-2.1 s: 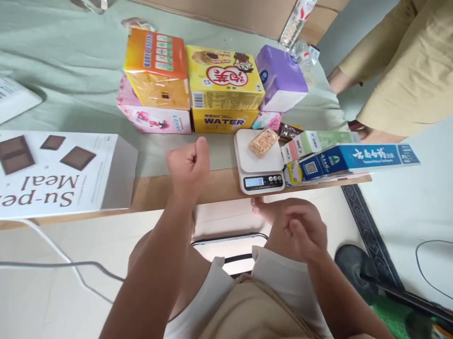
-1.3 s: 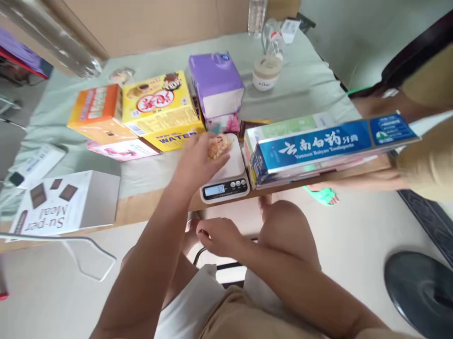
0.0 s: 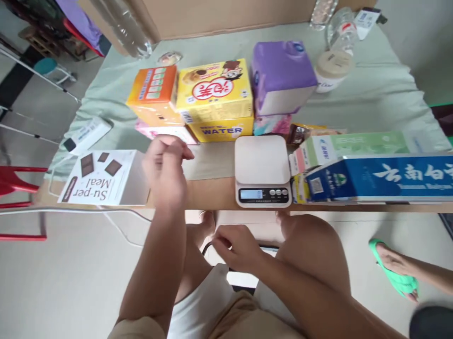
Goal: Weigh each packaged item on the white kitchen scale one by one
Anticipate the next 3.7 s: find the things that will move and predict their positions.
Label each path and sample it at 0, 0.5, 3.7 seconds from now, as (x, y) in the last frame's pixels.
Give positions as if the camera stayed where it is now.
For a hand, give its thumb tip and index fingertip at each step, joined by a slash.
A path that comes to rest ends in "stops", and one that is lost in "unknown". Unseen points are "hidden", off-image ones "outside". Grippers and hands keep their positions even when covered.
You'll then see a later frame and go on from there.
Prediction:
left hand: (183, 141)/(186, 154) (185, 153)/(186, 132) (207, 146)/(202, 164)

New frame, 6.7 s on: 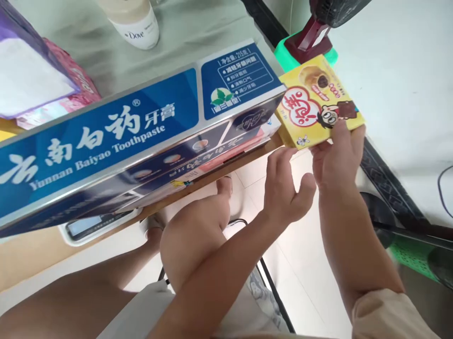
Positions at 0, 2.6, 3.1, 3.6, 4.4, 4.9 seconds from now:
yellow cream puff box: (316, 102) hidden hidden hidden (92, 110) (92, 110)
purple soft pack: (28, 66) (59, 173) (88, 172) (104, 167) (91, 173) (19, 203)
left hand: (313, 175)/(300, 152) outside outside outside outside outside
right hand: (337, 122)/(339, 115) outside unknown

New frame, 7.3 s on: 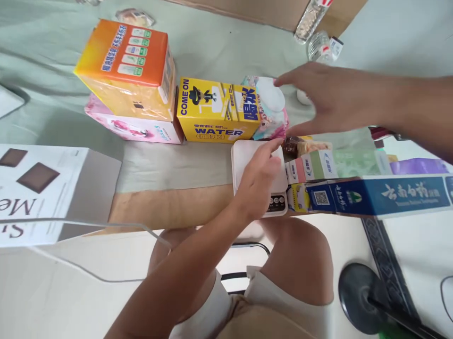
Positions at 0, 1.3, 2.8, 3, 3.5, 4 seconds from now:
pastel baby wipes pack with white lid: (268, 105) (296, 76) (264, 159) stops
left hand: (278, 152)/(286, 143) (210, 123)/(240, 148) (229, 142)/(209, 160) (232, 149)/(210, 167) (229, 147)/(207, 166) (231, 147)/(213, 164)
right hand: (345, 33)/(301, 98) (290, 105)/(285, 42) (404, 301)/(377, 263) (296, 239)/(296, 237) (280, 204)/(281, 220) (266, 199)/(275, 215)

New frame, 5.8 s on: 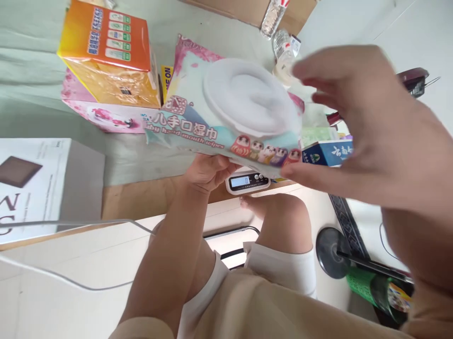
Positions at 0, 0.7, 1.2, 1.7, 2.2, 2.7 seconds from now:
pastel baby wipes pack with white lid: (230, 108) (300, 46) (304, 106) (313, 105) (322, 105) (308, 113)
left hand: (228, 155)/(232, 132) (228, 103)/(237, 90) (244, 98)/(251, 108) (295, 92)/(292, 94) (314, 116)/(318, 100) unknown

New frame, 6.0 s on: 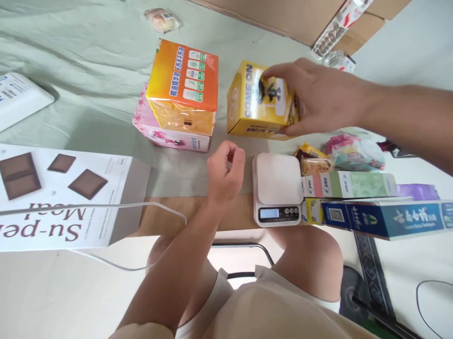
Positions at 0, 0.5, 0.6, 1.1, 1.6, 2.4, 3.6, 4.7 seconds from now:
yellow COME ON WATER box: (262, 100) (285, 171) (287, 172) (296, 173) (296, 172) (306, 143) (310, 123) (310, 123)
right hand: (279, 137)/(259, 78) (297, 203)/(274, 145) (299, 207)/(277, 146) (393, 289)/(374, 277) (351, 299)/(344, 288) (320, 174)/(306, 125) (328, 114)/(331, 80) unknown

